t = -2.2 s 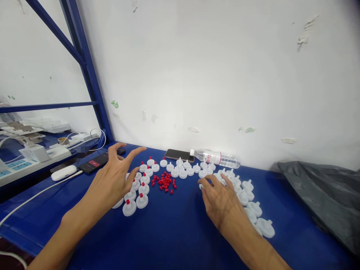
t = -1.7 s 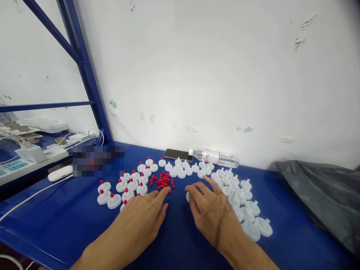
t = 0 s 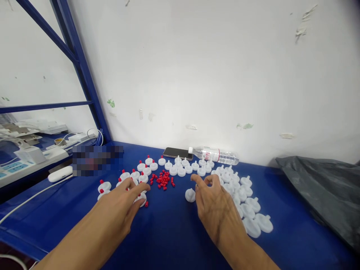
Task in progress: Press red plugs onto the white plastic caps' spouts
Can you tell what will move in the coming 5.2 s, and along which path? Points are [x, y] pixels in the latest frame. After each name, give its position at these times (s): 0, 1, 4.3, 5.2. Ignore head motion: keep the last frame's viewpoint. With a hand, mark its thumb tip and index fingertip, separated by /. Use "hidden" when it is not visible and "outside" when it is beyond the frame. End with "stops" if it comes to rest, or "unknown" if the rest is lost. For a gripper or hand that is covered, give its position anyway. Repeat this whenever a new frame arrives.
small red plug: [147, 204] [149, 207] [171, 207] hidden
right hand: [202, 190]/[191, 177] [188, 198]/[187, 194] [190, 197]/[188, 192] [191, 196]/[189, 191]

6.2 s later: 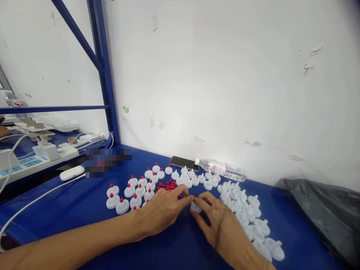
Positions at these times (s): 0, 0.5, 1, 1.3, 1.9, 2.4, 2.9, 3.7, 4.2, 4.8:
white plastic spout cap: [196, 206] [196, 200] [189, 204] [187, 208] [187, 193] [137, 167] hidden hidden [139, 173] [139, 173]
small red plug: hidden hidden hidden hidden [187, 197] hidden hidden [139, 168] stops
white plastic spout cap: hidden hidden hidden hidden hidden [189, 184] [189, 184] [189, 184] [184, 182] [188, 191]
left hand: [177, 200]/[192, 200] [192, 205]/[194, 205] [201, 222]/[199, 201] [200, 225]/[196, 224] [197, 204]/[194, 190] [147, 164]/[143, 162] [149, 162]/[146, 157] [166, 185]/[167, 188] [167, 187]/[167, 189] [178, 178]/[179, 181]
right hand: [196, 210]/[191, 202] [201, 203]/[193, 194] [203, 210]/[190, 203] [202, 213]/[187, 205] [199, 209]/[193, 191] [202, 211]/[188, 199] [200, 212]/[184, 204] [191, 207]/[189, 188] [187, 195]/[183, 178] [189, 193]/[184, 187]

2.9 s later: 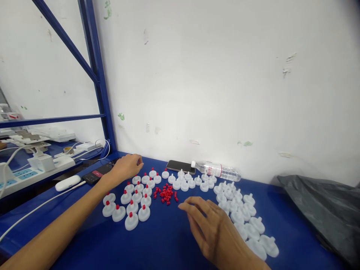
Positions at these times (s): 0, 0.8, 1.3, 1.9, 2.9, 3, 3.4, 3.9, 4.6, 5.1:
white plastic spout cap: [184, 187] [184, 187] [179, 185] [183, 194] [177, 199] [175, 201] [173, 198] [150, 162] [147, 165] [144, 174]
small red plug: hidden hidden hidden [171, 182] [174, 203] [173, 206] [173, 204] hidden hidden [143, 169]
white plastic spout cap: hidden hidden hidden hidden hidden hidden hidden [189, 183] [188, 192] [187, 197]
left hand: [146, 167]/[143, 163] [162, 190]/[163, 192] [163, 191]/[163, 194] [173, 181]/[175, 185] [179, 212]/[188, 181] [178, 218]/[190, 193] [178, 212]/[186, 198] [156, 159]/[154, 158] [156, 167]/[154, 164] [171, 203]/[179, 199]
right hand: [194, 214]/[179, 206] [187, 210]/[184, 191] [184, 198]/[179, 181] [185, 196]/[181, 191] [183, 199]/[178, 193] [183, 201]/[177, 197] [178, 202]/[175, 196] [186, 196]/[183, 183] [189, 198]/[183, 190] [189, 198]/[182, 196]

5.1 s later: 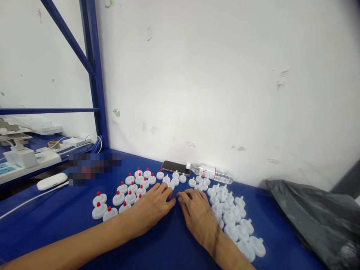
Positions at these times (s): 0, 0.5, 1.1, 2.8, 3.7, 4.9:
white plastic spout cap: [182, 199] [182, 196] [179, 198] [175, 203] [133, 165] [133, 172]
small red plug: hidden [175, 196] hidden [175, 209] hidden [133, 168]
left hand: [165, 205]/[173, 201] [166, 199]/[170, 204] [171, 196]/[176, 198] [183, 220]/[187, 208] [139, 163]/[137, 159] [163, 210]/[163, 206]
right hand: [183, 200]/[176, 198] [183, 201]/[176, 203] [187, 204]/[168, 197] [184, 211]/[179, 220] [186, 202]/[178, 201] [189, 198]/[187, 189]

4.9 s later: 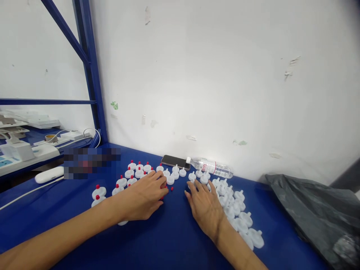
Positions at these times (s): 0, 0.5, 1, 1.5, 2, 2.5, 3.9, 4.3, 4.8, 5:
white plastic spout cap: [194, 186] [184, 195] [182, 194] [180, 195] [175, 200] [173, 196] hidden [124, 171] stops
small red plug: hidden [173, 189] [173, 193] [175, 198] [176, 205] hidden hidden [123, 166] stops
left hand: [163, 203]/[163, 199] [167, 189]/[171, 192] [171, 188]/[176, 190] [176, 197]/[177, 199] [180, 216]/[187, 197] [175, 211]/[183, 195] [149, 158]/[147, 156] [167, 179]/[173, 176] [169, 186]/[177, 182] [170, 190]/[180, 185]
right hand: [189, 191]/[187, 183] [188, 195]/[180, 192] [181, 197]/[178, 176] [178, 199]/[174, 183] [178, 203]/[173, 199] [179, 202]/[169, 200] [184, 192]/[179, 185] [175, 199]/[170, 190] [175, 200]/[169, 191] [177, 199]/[170, 188]

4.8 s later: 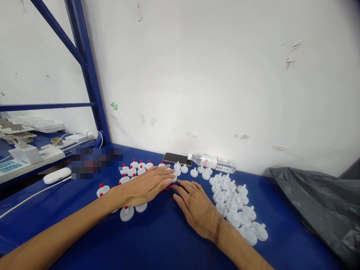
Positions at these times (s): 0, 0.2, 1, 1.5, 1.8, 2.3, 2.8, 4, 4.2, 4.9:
white plastic spout cap: [174, 178] [177, 181] [182, 184] [182, 189] [179, 187] [179, 191] [179, 188] [154, 157] [148, 161] [128, 171]
small red plug: [173, 199] [173, 199] [174, 199] [173, 195] [170, 186] hidden hidden hidden hidden hidden
left hand: [169, 183]/[178, 178] [170, 186]/[181, 181] [172, 199]/[173, 202] [172, 197]/[172, 197] [169, 185]/[170, 188] [166, 185]/[175, 188] [172, 185]/[180, 189] [163, 161]/[162, 159] [141, 149]/[138, 154] unknown
right hand: [176, 196]/[170, 187] [178, 195]/[172, 184] [183, 193]/[178, 183] [183, 192]/[177, 190] [180, 193]/[175, 192] [177, 197]/[171, 196] [180, 191]/[177, 191] [186, 193]/[176, 190] [185, 194]/[174, 189] [185, 191]/[175, 186]

